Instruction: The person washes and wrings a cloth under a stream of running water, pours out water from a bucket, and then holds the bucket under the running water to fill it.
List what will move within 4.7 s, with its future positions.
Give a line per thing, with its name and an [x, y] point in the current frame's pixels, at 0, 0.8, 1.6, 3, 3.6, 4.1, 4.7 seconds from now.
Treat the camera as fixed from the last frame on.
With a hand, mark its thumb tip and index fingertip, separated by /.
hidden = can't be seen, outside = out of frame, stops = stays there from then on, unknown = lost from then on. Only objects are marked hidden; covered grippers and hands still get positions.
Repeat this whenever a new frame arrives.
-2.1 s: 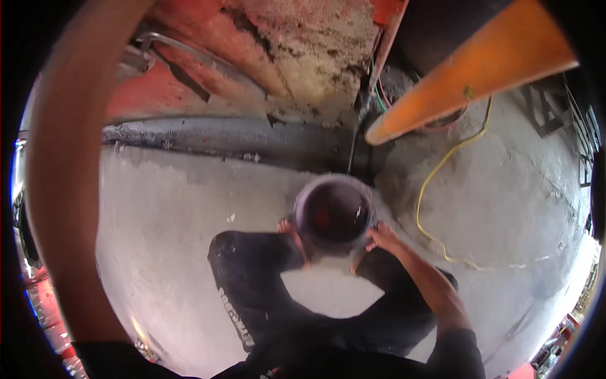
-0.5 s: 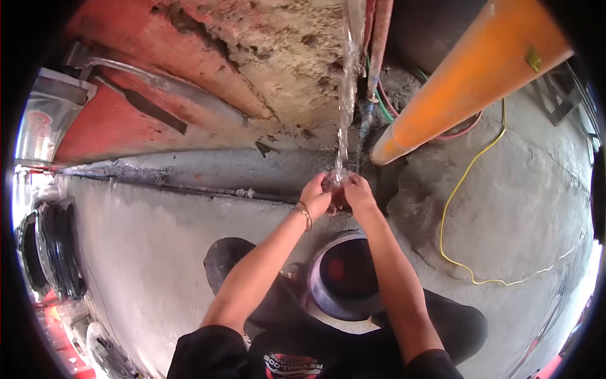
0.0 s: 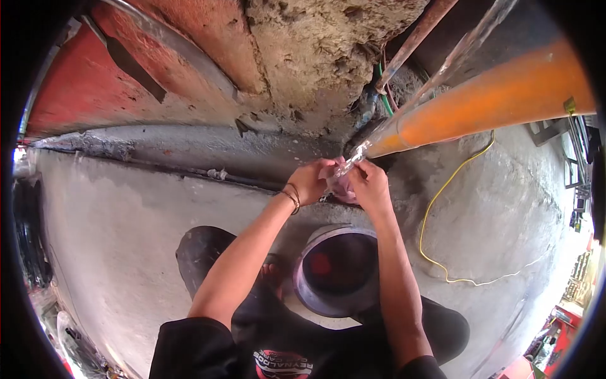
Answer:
pink cloth: [341, 182] [327, 181] [338, 172] [336, 176] [332, 189] [333, 177] [322, 185]
left hand: [327, 176]/[331, 166] [325, 162]/[331, 168] [330, 170]/[333, 169] [325, 155]/[332, 163] [330, 162]/[341, 177] [331, 156]/[329, 157] [310, 163]/[315, 169]
right hand: [349, 168]/[350, 167] [349, 183]/[348, 175] [356, 160]/[349, 156] [355, 152]/[338, 158] [337, 163]/[339, 166] [305, 241]/[318, 246] [352, 165]/[336, 176]

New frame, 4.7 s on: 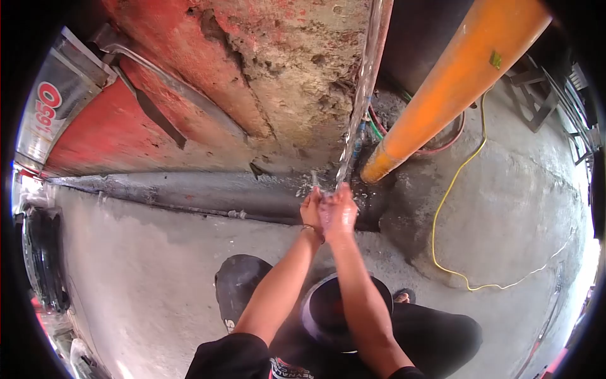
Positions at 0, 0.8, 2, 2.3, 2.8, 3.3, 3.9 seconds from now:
pink cloth: [326, 207] [336, 195] [347, 199] [335, 198] [332, 195] [339, 190] [341, 189]
left hand: [314, 190]/[319, 195] [331, 183]/[336, 186] [333, 188]/[334, 187] [325, 185]/[327, 185] [320, 174]/[329, 172] [340, 187]/[343, 188] [329, 179]/[337, 189]
right hand: [347, 185]/[335, 197] [345, 185]/[343, 186] [358, 178]/[349, 177] [356, 195]/[353, 193] [349, 185]/[342, 189] [341, 178]/[338, 181] [347, 180]/[352, 178]

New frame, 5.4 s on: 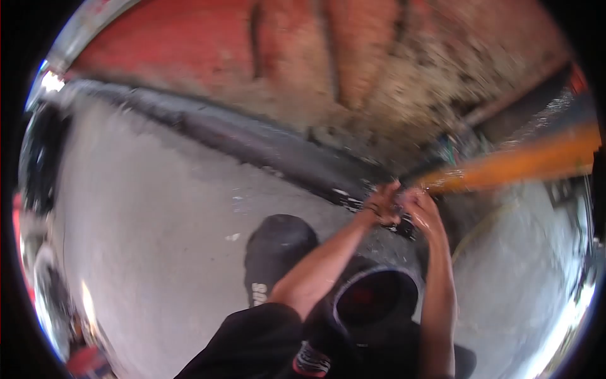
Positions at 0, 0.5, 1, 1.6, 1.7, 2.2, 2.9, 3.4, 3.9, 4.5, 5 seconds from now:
pink cloth: [404, 201] [416, 198] [422, 203] [407, 194] [411, 192] [413, 197] [396, 206] [404, 203] [408, 227] [383, 213] [422, 234]
gray-blue plastic bucket: [375, 303] [375, 303] [375, 303] [375, 303] [375, 303] [375, 303] [375, 303] [375, 303] [373, 289] [395, 263] [425, 270]
left hand: [403, 217]/[403, 194] [415, 197]/[419, 194] [398, 206]/[421, 187] [406, 201]/[396, 193] [405, 208]/[397, 198] [409, 182]/[407, 187] [387, 182]/[402, 195] [413, 187]/[409, 185] [410, 233]/[417, 228] [390, 241]/[402, 226] [424, 241]/[433, 232]
right hand: [409, 201]/[407, 197] [424, 195]/[414, 189] [418, 202]/[416, 199] [412, 203]/[413, 197] [413, 206]/[418, 194] [415, 205]/[417, 204] [408, 203]/[405, 194] [396, 326]/[392, 311] [388, 334]/[385, 325] [404, 281]/[417, 272] [414, 261]/[430, 246]

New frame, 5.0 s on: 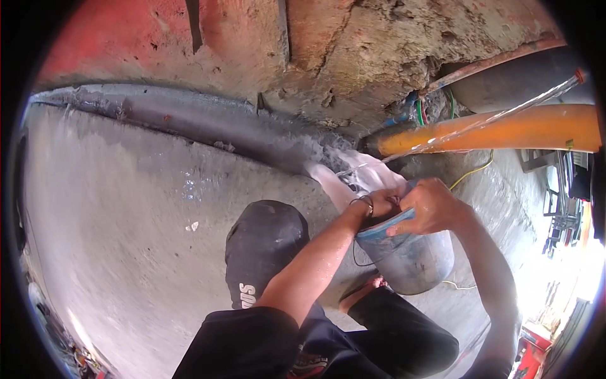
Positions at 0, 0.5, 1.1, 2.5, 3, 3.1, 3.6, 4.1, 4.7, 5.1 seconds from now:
pink cloth: [394, 200] [386, 180] [374, 151] [347, 135] hidden hidden hidden hidden [346, 108] [386, 155]
gray-blue plastic bucket: [402, 239] [423, 239] [381, 186] [368, 180] [377, 207] [382, 226] [410, 246] [411, 243] [366, 182] [367, 191]
left hand: [397, 207]/[405, 197] [415, 211]/[417, 202] [367, 151]/[377, 138] [344, 131]/[345, 126] [350, 178]/[357, 160] [369, 189]/[373, 174] [405, 213]/[405, 212] [399, 211]/[398, 206] [351, 119]/[351, 99] [387, 124]/[394, 136]
right hand: [395, 237]/[410, 217] [401, 232]/[418, 211] [398, 236]/[389, 230] [398, 219]/[388, 217] [397, 247]/[394, 236] [400, 253]/[400, 235] [396, 228]/[415, 213] [394, 226]/[410, 211] [382, 237]/[370, 228] [373, 244]/[367, 240]

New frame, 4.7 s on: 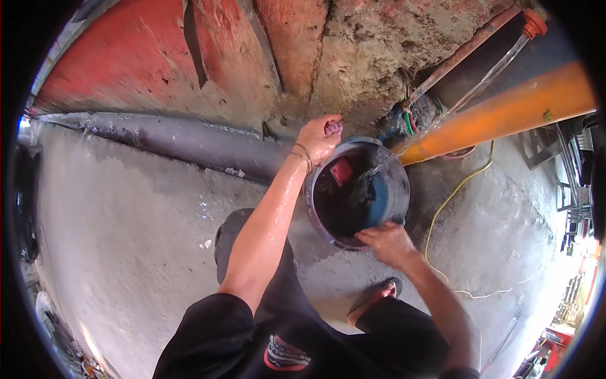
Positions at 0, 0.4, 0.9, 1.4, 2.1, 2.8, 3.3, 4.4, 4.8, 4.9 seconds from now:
pink cloth: [332, 128] [370, 165] [381, 169] [373, 168] [382, 164] [348, 127] [368, 176] [357, 156] [352, 147] [354, 144]
gray-blue plastic bucket: [357, 193] [357, 202] [375, 212] [357, 209] [366, 193] [369, 189] [369, 213] [377, 238] [368, 195] [368, 194]
left hand: [336, 137]/[336, 120] [366, 137]/[375, 147] [384, 151]/[388, 153] [363, 141]/[377, 154] [390, 141]/[391, 151] [347, 135]/[347, 126] [362, 184]/[374, 170] [374, 207]/[379, 198] [351, 150]/[355, 138] [353, 148]/[357, 135]
right hand: [376, 244]/[364, 236] [366, 249]/[360, 246] [379, 254]/[377, 254] [376, 251]/[375, 248] [377, 241]/[374, 237] [372, 237]/[376, 235] [375, 234]/[387, 225] [386, 244]/[385, 226] [383, 242]/[373, 235] [379, 242]/[368, 234]

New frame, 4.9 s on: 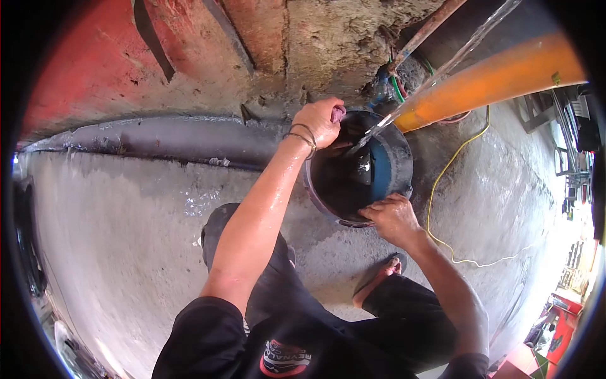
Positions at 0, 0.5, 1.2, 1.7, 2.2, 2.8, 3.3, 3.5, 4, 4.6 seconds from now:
pink cloth: [337, 115] [339, 122] [339, 122] [340, 127] [341, 118] hidden hidden hidden [353, 145] hidden
gray-blue plastic bucket: [359, 169] [359, 169] [357, 168] [362, 171] [363, 162] [393, 249] [393, 230] [389, 226] [356, 176] [357, 178]
left hand: [337, 119]/[340, 104] [338, 128]/[340, 121] [338, 125]/[338, 119] [340, 123]/[339, 120] [339, 120]/[341, 112] [377, 212]/[385, 207] [377, 202]/[386, 195] [380, 193]/[388, 185] [351, 153]/[355, 129] [325, 145]/[324, 127]
right hand: [377, 220]/[364, 213] [378, 226]/[370, 218] [381, 220]/[372, 215] [386, 218]/[377, 213] [382, 217]/[378, 210] [355, 214]/[388, 200] [344, 196]/[376, 181] [352, 201]/[383, 181] [372, 226]/[362, 222] [351, 226]/[351, 211]

